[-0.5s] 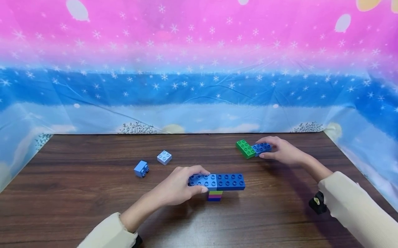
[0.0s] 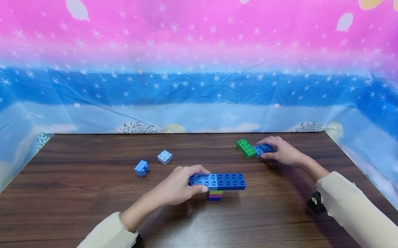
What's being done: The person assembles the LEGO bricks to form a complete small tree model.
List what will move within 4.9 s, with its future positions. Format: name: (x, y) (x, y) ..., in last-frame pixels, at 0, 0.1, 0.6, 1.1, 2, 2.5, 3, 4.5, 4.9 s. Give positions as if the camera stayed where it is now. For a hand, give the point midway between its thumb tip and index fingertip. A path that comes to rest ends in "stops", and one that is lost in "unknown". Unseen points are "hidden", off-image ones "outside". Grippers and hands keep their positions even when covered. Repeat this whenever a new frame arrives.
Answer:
blue 2x4 brick: (264, 149) (265, 151) (266, 153) (268, 156) (259, 155) (241, 164) (231, 173) (226, 176) (226, 176)
right hand: (253, 148) (253, 149) (255, 151) (257, 154) (250, 155) (231, 163) (221, 172) (216, 176) (216, 175)

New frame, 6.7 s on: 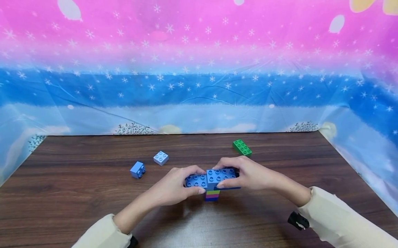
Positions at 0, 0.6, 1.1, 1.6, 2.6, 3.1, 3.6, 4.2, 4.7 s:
blue 2x2 brick: (137, 169) (137, 169) (137, 169) (137, 170) (137, 172) (148, 168) (174, 170) (197, 176) (200, 178)
left hand: (203, 179) (187, 172) (153, 159) (145, 168) (141, 170) (151, 165) (174, 168) (196, 173) (200, 176)

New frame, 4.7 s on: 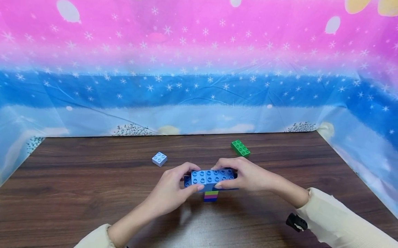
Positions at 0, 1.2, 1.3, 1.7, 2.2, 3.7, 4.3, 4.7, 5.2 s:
right hand: (210, 177) (209, 177) (209, 177) (209, 177) (210, 177) (210, 178) (213, 175) (225, 162) (235, 150)

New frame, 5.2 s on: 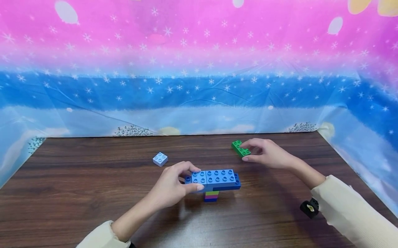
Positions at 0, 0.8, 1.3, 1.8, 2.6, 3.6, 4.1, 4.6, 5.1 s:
green 2x4 brick: (241, 149) (240, 149) (239, 149) (241, 151) (242, 156) (245, 156) (230, 170) (217, 179) (217, 177)
right hand: (236, 152) (237, 146) (235, 146) (235, 149) (236, 153) (239, 156) (225, 167) (212, 176) (211, 175)

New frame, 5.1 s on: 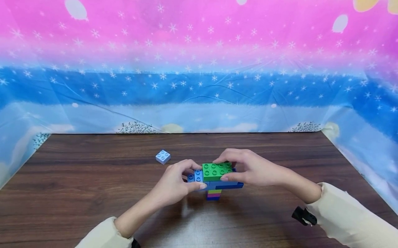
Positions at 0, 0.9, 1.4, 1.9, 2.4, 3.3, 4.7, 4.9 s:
left hand: (200, 175) (204, 167) (204, 168) (204, 168) (205, 169) (205, 169) (194, 161) (184, 154)
right hand: (213, 169) (213, 170) (217, 169) (223, 168) stops

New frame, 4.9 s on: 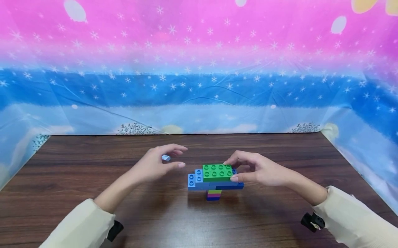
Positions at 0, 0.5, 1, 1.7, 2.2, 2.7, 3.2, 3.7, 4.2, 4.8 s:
pale blue 2x2 brick: (165, 158) (165, 158) (164, 162) (163, 166) (169, 158) (188, 157) (215, 163) (218, 167) stops
left hand: (183, 156) (164, 153) (164, 158) (162, 161) (167, 155) (185, 155) (211, 160) (216, 164) (216, 165) (208, 166)

